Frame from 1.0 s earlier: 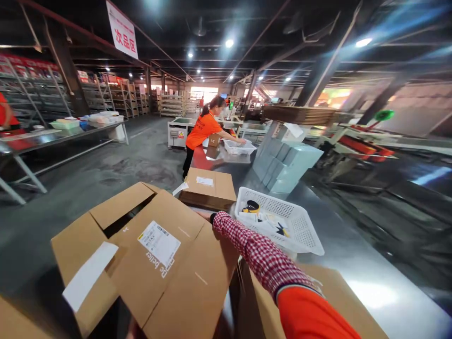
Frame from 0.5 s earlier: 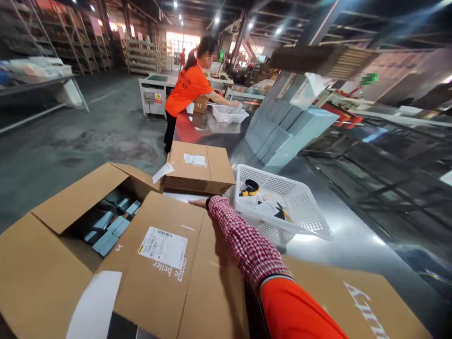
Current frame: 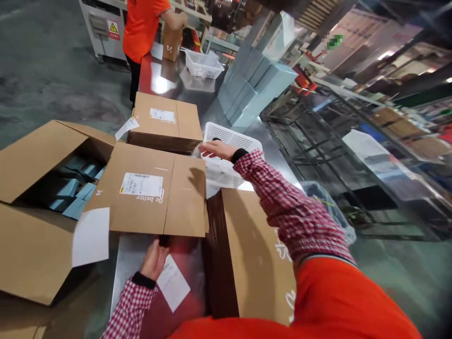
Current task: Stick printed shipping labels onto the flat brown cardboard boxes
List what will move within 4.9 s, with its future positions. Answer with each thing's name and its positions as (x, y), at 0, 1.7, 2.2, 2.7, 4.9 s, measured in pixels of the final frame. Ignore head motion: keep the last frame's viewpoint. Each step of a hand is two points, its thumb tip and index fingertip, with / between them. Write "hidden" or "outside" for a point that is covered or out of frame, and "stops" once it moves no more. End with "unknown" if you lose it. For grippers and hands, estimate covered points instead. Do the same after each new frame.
flat brown 'Be better' box with label: (150, 191) hidden (160, 199) stops
strip of printed shipping labels: (172, 282) hidden hidden (369, 300) outside
scrap of white backing paper: hidden (418, 252) (380, 234) hidden hidden
right hand: (201, 145)/(199, 152) (415, 260)/(406, 260) (391, 231)/(383, 228) (339, 178)/(330, 173) outside

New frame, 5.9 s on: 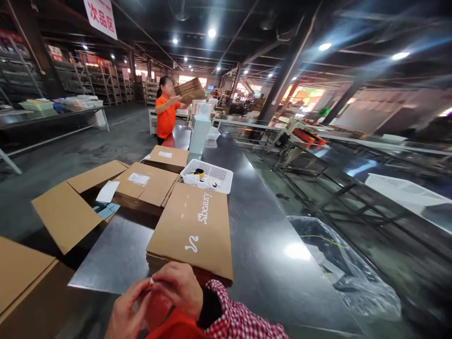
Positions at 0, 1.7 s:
strip of printed shipping labels: (158, 306) (166, 273)
left hand: (153, 294)/(155, 285) (172, 247)/(171, 256)

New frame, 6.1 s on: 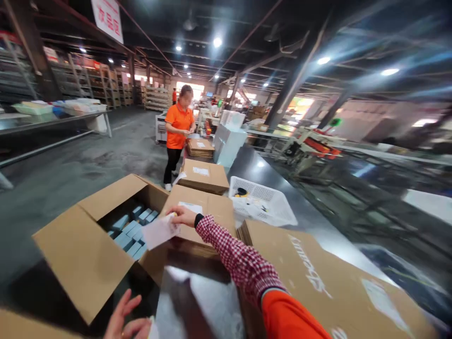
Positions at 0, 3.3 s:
white barcode slip: (160, 231) (294, 265)
right hand: (168, 224)/(167, 218) (359, 210)/(351, 210)

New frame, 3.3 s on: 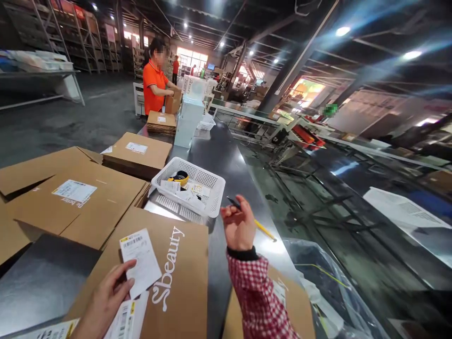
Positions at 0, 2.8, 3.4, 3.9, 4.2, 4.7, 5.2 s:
white barcode slip: (140, 262) (142, 247) (137, 240) (138, 238) (133, 237) stops
white barcode slip: hidden (194, 201) (160, 234) (157, 236) (155, 235) (160, 242) (160, 240)
yellow pen: (253, 219) (215, 202) (179, 237) (178, 237) (179, 223) (179, 230) (175, 235)
left hand: (136, 276)/(136, 263) (140, 255)/(136, 247) (125, 249)/(137, 236) (136, 247)/(141, 226) (134, 250)/(153, 232) (140, 253)/(157, 241) (144, 255)/(159, 241)
right hand: (236, 202)/(233, 201) (203, 200)/(207, 193) (171, 234)/(175, 228) (169, 229)/(175, 227) (167, 213)/(166, 216) (164, 231)/(164, 235) (160, 231)/(159, 238)

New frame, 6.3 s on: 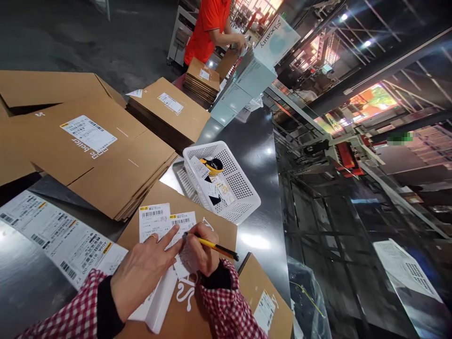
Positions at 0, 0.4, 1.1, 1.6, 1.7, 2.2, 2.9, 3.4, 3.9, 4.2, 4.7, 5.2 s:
white barcode slip: (154, 225) (154, 225) (154, 225) (154, 225) (154, 225) (154, 225) (138, 236) (167, 235) stops
white barcode slip: (184, 241) (184, 241) (184, 240) (184, 240) (185, 240) (185, 241) (231, 212) hidden hidden hidden hidden hidden
yellow pen: (211, 245) (214, 245) (213, 245) (215, 244) (215, 243) (210, 263) (257, 215) (207, 281) (198, 291) stops
left hand: (167, 253)/(181, 240) (167, 253)/(183, 240) (168, 253)/(182, 239) (168, 252)/(182, 239) (167, 252)/(182, 239) (167, 253)/(183, 239) (128, 265)/(140, 250) (150, 266)/(163, 242) (153, 269)/(164, 242) stops
right hand: (190, 233)/(189, 242) (194, 231)/(192, 239) (193, 232)/(192, 242) (194, 232)/(193, 241) (195, 232)/(193, 239) (198, 237)/(198, 230) (251, 196)/(244, 196) (180, 259)/(180, 264) (173, 273)/(171, 282) (172, 273)/(170, 282) (173, 271)/(171, 282) (172, 273)/(172, 285)

